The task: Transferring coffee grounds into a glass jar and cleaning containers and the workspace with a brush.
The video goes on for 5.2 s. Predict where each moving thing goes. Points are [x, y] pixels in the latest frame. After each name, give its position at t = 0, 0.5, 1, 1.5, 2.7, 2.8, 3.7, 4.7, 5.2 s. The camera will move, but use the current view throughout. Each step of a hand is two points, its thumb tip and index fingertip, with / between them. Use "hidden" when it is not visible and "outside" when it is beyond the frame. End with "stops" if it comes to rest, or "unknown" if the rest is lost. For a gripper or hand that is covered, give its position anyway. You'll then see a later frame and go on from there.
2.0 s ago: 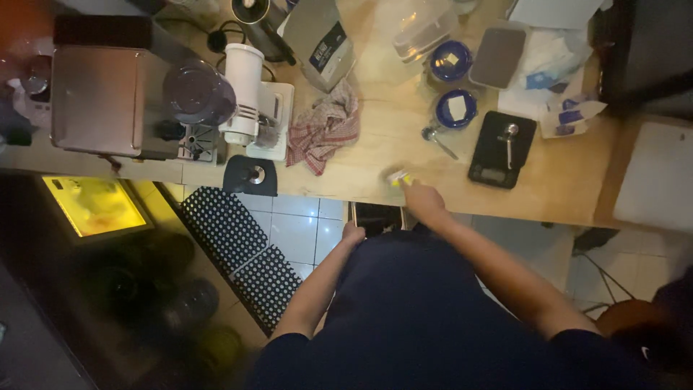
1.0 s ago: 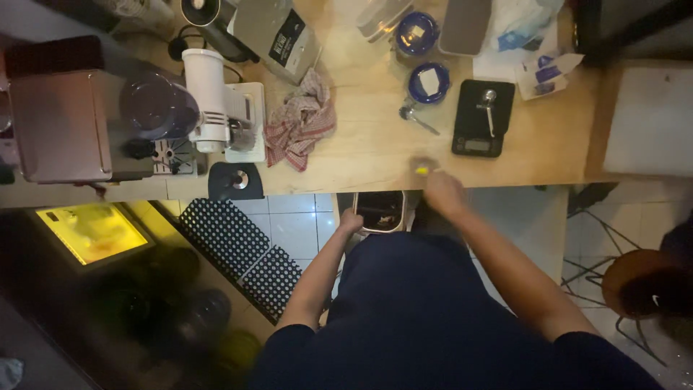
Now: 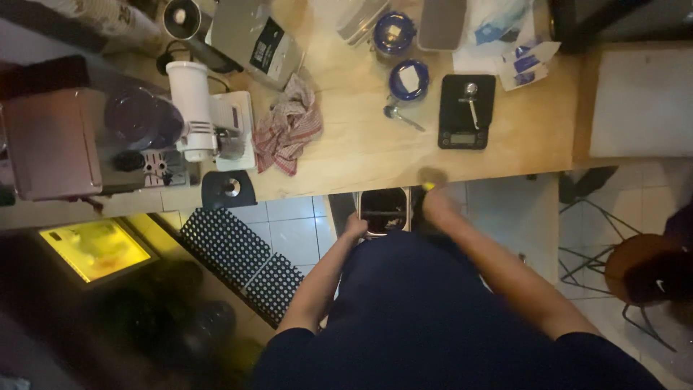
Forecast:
yellow-handled brush: [431, 183] [470, 147] [485, 178] [520, 137] [558, 157] [550, 167] [462, 183] [342, 62] [350, 142]
square metal knock box: [383, 211] [393, 209] [421, 210] [449, 204] [458, 200] [459, 200] [435, 202] [391, 196] [381, 195]
left hand: [368, 224]/[372, 217] [374, 219]/[374, 215] [401, 217]/[402, 213] [430, 215]/[428, 209] [442, 205]/[435, 199] [443, 204]/[435, 194] [422, 217]/[419, 208] [373, 204]/[370, 199] [366, 201]/[363, 196]
right hand: [435, 204]/[440, 195] [470, 169]/[476, 164] [498, 199]/[500, 196] [520, 158]/[524, 147] [551, 171]/[563, 162] [545, 180]/[556, 171] [477, 192]/[480, 192] [352, 75]/[352, 67] [364, 144]/[360, 136]

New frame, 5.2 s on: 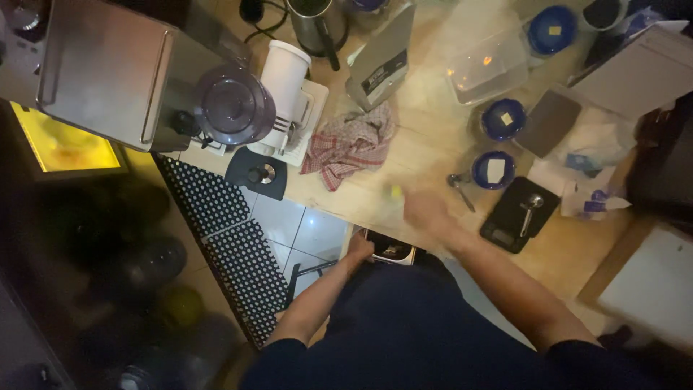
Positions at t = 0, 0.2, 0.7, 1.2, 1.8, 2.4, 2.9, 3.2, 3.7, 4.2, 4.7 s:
yellow-handled brush: [396, 193] [423, 116] [397, 217] [398, 212] [406, 220] [469, 277] [527, 306] [549, 305] [590, 326] [591, 286] [577, 280]
square metal knock box: [390, 247] [388, 249] [389, 250] [392, 253] [389, 249] [413, 264] [446, 289] [455, 282] [461, 282] [462, 286] [462, 291]
red and white checked towel: [350, 144] [350, 144] [357, 175] [363, 168] stops
left hand: [374, 246]/[372, 236] [373, 246]/[371, 235] [374, 241]/[370, 231] [372, 244]/[372, 232] [371, 249]/[366, 247] [395, 271]/[393, 264] [427, 293]/[429, 284] [435, 286]/[435, 276] [440, 282]/[444, 274] [451, 285]/[448, 275] [449, 287]/[444, 278]
right hand: [409, 205]/[409, 193] [425, 132]/[430, 115] [393, 219]/[396, 223] [412, 219]/[410, 213] [410, 232]/[412, 233] [474, 279]/[470, 271] [529, 322]/[533, 319] [541, 324]/[544, 321] [578, 335]/[573, 327] [570, 304]/[581, 288] [558, 292]/[556, 293]

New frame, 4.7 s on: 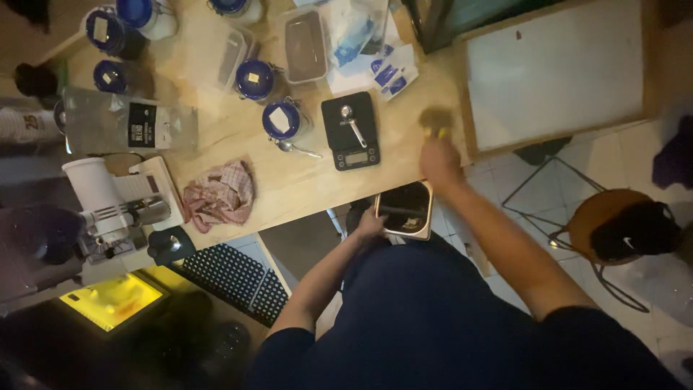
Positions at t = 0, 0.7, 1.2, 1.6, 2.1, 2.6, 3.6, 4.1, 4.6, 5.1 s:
yellow-handled brush: [436, 129] [393, 193] [391, 181] [429, 166] [382, 206] [343, 209] [244, 142] [193, 218] [201, 171] [244, 222]
square metal knock box: [404, 209] [391, 206] [390, 203] [385, 206] [386, 211] [363, 217] [328, 223] [308, 227] [285, 235] [308, 229]
red and white checked towel: [219, 196] [219, 196] [219, 196] [219, 196] [219, 196] [219, 196] [209, 169] [176, 182] [207, 138] [211, 145]
left hand: [388, 216]/[383, 211] [387, 209]/[384, 204] [381, 211]/[374, 205] [377, 217]/[371, 212] [373, 224]/[370, 216] [353, 232]/[352, 224] [314, 239]/[313, 232] [298, 243]/[299, 235] [276, 251]/[275, 239] [294, 243]/[294, 234]
right hand: [430, 152]/[436, 153] [408, 205]/[410, 199] [404, 188]/[405, 184] [439, 180]/[448, 179] [395, 213]/[400, 212] [357, 214]/[357, 208] [261, 157]/[250, 146] [206, 216]/[217, 213] [213, 173]/[219, 170] [240, 216]/[249, 213]

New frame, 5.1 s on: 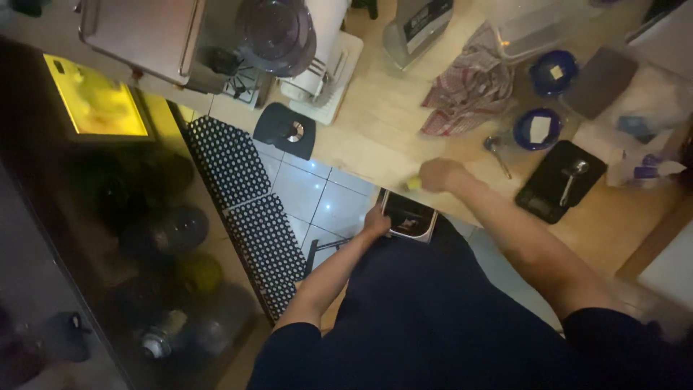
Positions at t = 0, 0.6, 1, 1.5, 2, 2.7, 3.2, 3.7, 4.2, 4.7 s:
yellow-handled brush: [413, 183] [430, 163] [438, 171] [464, 193] [501, 235] [562, 258] [576, 252] [607, 264] [585, 263] [553, 284]
square metal knock box: [409, 216] [408, 214] [412, 225] [431, 227] [444, 232] [495, 245] [521, 251] [527, 266] [519, 264] [515, 268]
red and white checked towel: [470, 90] [461, 98] [463, 109] [490, 110] [502, 135] stops
left hand: [387, 218]/[387, 207] [390, 211]/[387, 203] [395, 219]/[391, 215] [413, 217]/[410, 215] [428, 229]/[425, 221] [473, 238]/[469, 230] [495, 239]/[492, 234] [501, 265]/[500, 253] [490, 257]/[491, 249] [489, 266]/[486, 251]
right hand: [419, 176]/[424, 179] [436, 174]/[438, 179] [443, 189]/[446, 194] [478, 214]/[476, 212] [525, 259]/[517, 253] [579, 279]/[580, 276] [596, 283]/[591, 272] [617, 294]/[622, 291] [594, 293]/[601, 282] [585, 307]/[580, 301]

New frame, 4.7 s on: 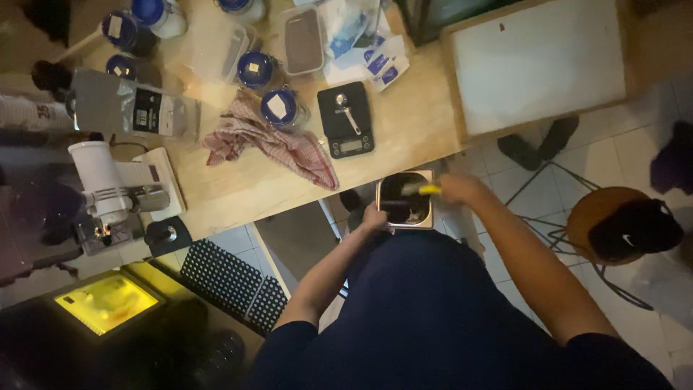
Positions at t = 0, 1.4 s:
yellow-handled brush: [426, 190] [442, 102]
square metal knock box: [405, 199] [426, 105]
left hand: [390, 214]/[385, 204] [381, 140]/[384, 138]
right hand: [441, 189]/[442, 186] [489, 179]/[507, 166]

